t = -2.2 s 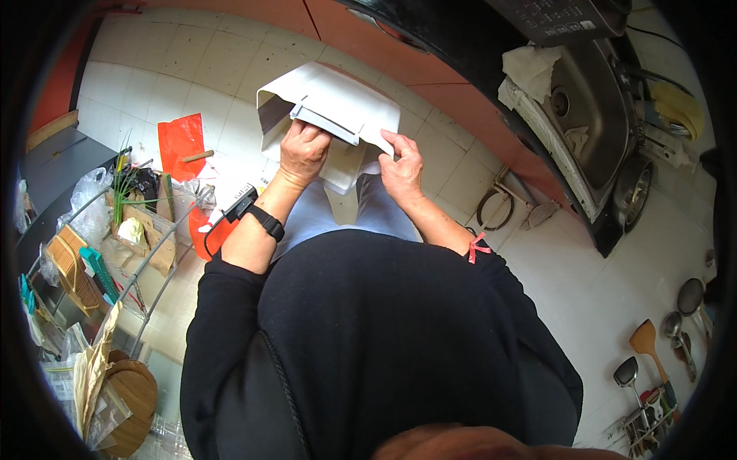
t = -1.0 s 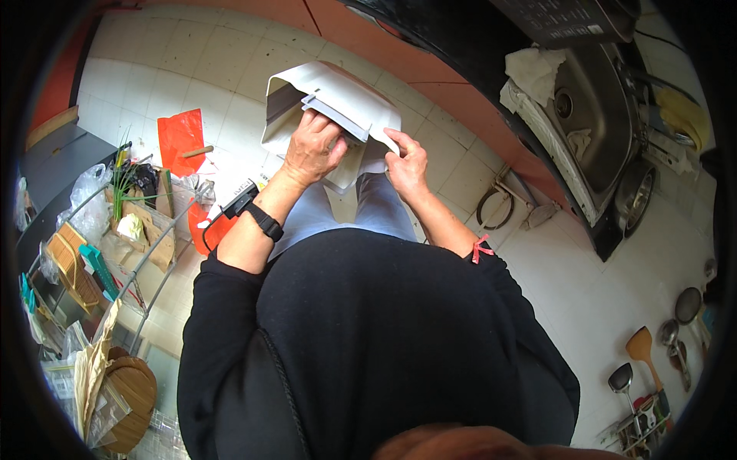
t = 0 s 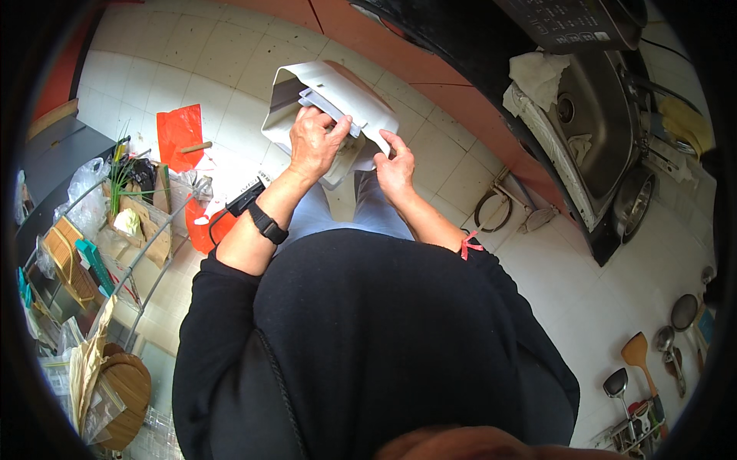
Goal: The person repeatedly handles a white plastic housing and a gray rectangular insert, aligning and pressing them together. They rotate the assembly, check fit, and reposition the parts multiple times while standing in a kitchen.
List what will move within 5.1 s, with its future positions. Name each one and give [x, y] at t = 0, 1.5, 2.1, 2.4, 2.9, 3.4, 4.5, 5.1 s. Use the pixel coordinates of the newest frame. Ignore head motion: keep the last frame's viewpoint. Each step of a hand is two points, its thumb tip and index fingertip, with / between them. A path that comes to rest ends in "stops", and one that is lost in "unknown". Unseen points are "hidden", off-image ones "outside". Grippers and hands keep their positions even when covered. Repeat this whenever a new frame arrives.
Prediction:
white plastic hanging bin: [330, 109] [338, 112] [308, 90] [307, 80] [310, 93] [316, 111] [319, 141] [393, 148]
gray plastic mounting bracket: [330, 112] [317, 114] [318, 92] [317, 109] [320, 132] [312, 170] [263, 178] [220, 156]
left hand: [349, 122]/[336, 128] [312, 114]/[317, 109] [317, 90]/[318, 86] [312, 95]/[317, 95] [307, 103]/[312, 104] [295, 140]/[300, 142] [260, 174]/[257, 156] [196, 151]/[198, 124]
right hand: [381, 157]/[383, 133] [379, 152]/[385, 126] [371, 138]/[369, 107] [368, 136]/[365, 102] [368, 153]/[365, 122] [366, 190]/[370, 154] [371, 175]/[365, 150] [470, 212]/[466, 178]

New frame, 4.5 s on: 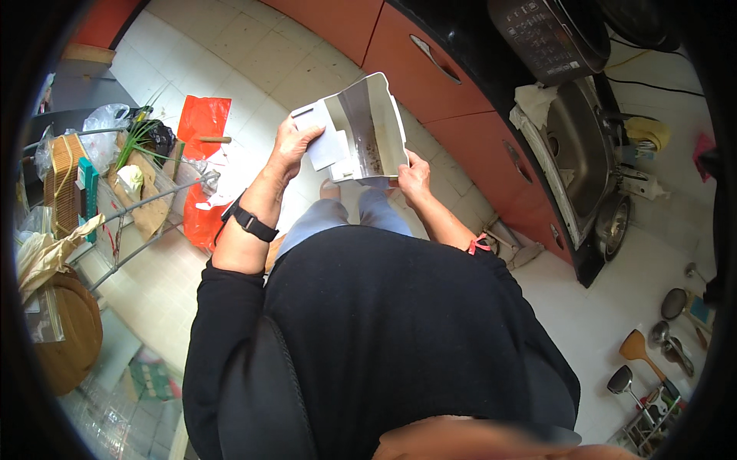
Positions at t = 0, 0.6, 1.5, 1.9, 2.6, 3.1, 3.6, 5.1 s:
white plastic hanging bin: [363, 130] [435, 126] [612, 160] [576, 140] [580, 135] stops
gray plastic mounting bracket: [321, 133] [296, 99] [408, 93] [423, 94] [420, 82] [448, 72] [463, 70] [466, 69]
left hand: [322, 127]/[321, 115] [281, 84]/[289, 68] [397, 68]/[407, 70] [413, 92]/[409, 81] [410, 76]/[420, 73] [429, 52]/[448, 60] [454, 64]/[451, 55] [470, 71]/[452, 69]
right hand: [400, 167]/[397, 147] [488, 184]/[485, 159] [635, 213]/[639, 196] [608, 181]/[607, 167] [507, 118]/[511, 101] [468, 89]/[476, 64] [487, 90]/[485, 66] [482, 94]/[486, 68]

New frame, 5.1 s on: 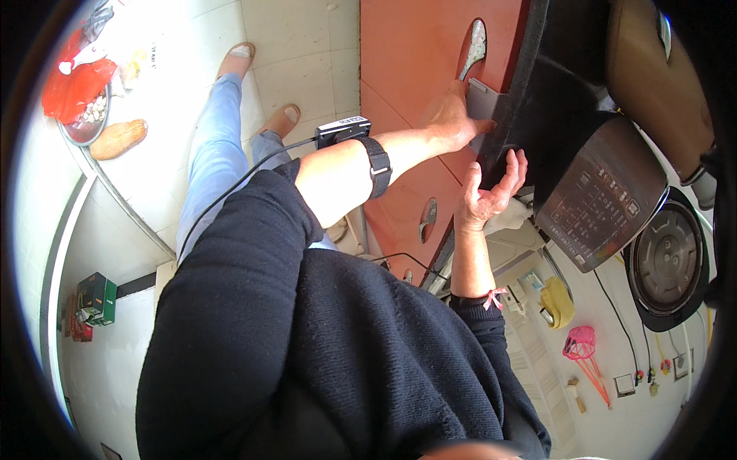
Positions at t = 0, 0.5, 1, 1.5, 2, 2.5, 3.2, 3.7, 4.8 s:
white plastic hanging bin: [510, 248] [510, 248] [510, 248] [510, 248] [510, 248] [510, 248] [510, 248] [493, 227] [505, 323]
left hand: [488, 125]/[470, 95] [479, 95]/[481, 82] [464, 105]/[462, 96] [460, 126]/[463, 133] [460, 121]/[458, 122] [449, 100]/[457, 101] [340, 91]/[339, 93] [370, 129]/[366, 127] [501, 391]/[583, 344]

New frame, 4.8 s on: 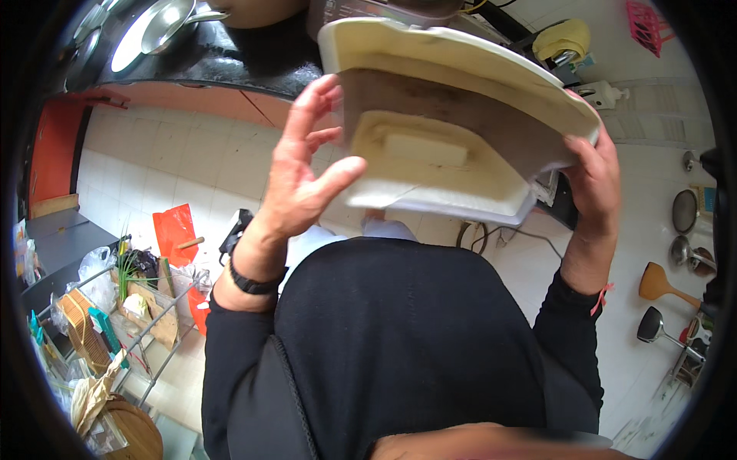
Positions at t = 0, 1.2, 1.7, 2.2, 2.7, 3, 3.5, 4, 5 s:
white plastic hanging bin: [451, 124] [339, 138] [342, 139] [346, 132] [350, 129] [345, 139] [349, 163] [322, 178] [332, 179]
left hand: [362, 168]/[321, 83] [308, 110]/[280, 104] [307, 106]/[279, 100] [303, 107]/[278, 99] [295, 104]/[276, 97] [292, 125]/[292, 121] [285, 152]/[262, 146] [312, 190]/[310, 182] [300, 205]/[272, 193]
right hand: [571, 134]/[564, 95] [375, 140]/[377, 141] [374, 137]/[388, 124] [382, 135]/[387, 122] [386, 133]/[391, 124] [380, 141]/[385, 137] [378, 151]/[380, 142] [363, 163]/[362, 149] [376, 163]/[376, 150]

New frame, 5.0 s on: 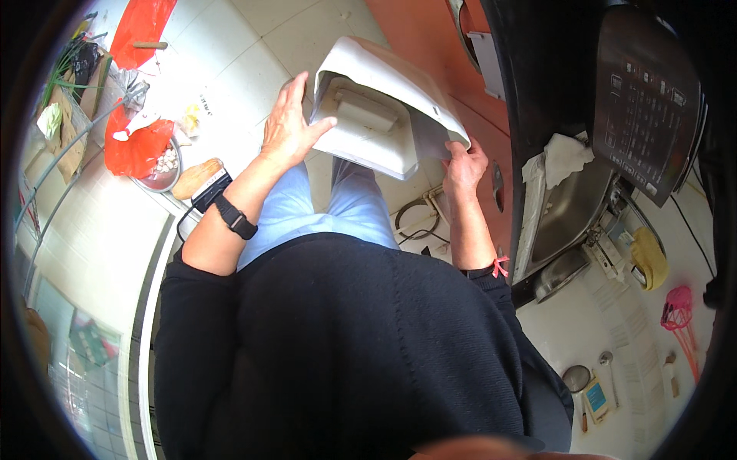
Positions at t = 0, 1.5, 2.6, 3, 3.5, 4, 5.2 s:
white plastic hanging bin: [386, 109] [319, 87] [319, 88] [321, 89] [311, 84] [310, 97] [332, 117]
gray plastic mounting bracket: [487, 64] [488, 60] [485, 58] [476, 51] [415, 86] [356, 73] [399, 107]
left hand: [330, 118]/[305, 71] [259, 113]/[252, 85] [260, 113]/[252, 85] [261, 112]/[255, 86] [248, 107]/[243, 81] [258, 120]/[258, 79] [261, 116]/[273, 95]
right hand: [449, 144]/[457, 126] [501, 74]/[482, 66] [504, 98]/[486, 76] [506, 96]/[496, 66] [438, 104]/[440, 93] [349, 90]/[357, 63] [394, 131]/[401, 96]

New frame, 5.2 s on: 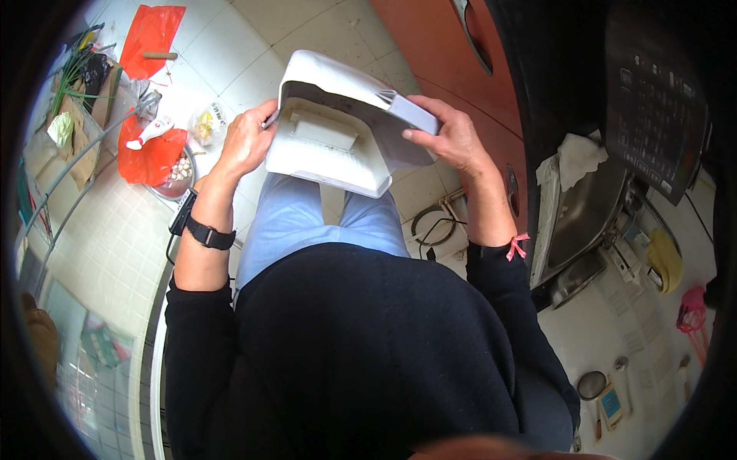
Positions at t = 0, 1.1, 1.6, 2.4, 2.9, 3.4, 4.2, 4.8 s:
white plastic hanging bin: [343, 124] [340, 119] [349, 123] [428, 87] [440, 80] stops
gray plastic mounting bracket: [409, 112] [377, 132] [384, 118] [502, 92] [504, 89] [491, 82] [506, 84] [532, 87]
left hand: [272, 124]/[283, 103] [269, 127]/[279, 109] [280, 126]/[293, 104] [377, 33]/[384, 29] [394, 27]/[398, 27] [405, 32]/[409, 29] [400, 27]/[408, 24] [402, 42]/[402, 45]
right hand: [406, 136]/[412, 101] [387, 169]/[403, 126] [397, 150]/[413, 117] [490, 121]/[508, 105] [492, 114]/[509, 112] [500, 109]/[499, 104] [521, 112]/[499, 105] [533, 119]/[516, 115]

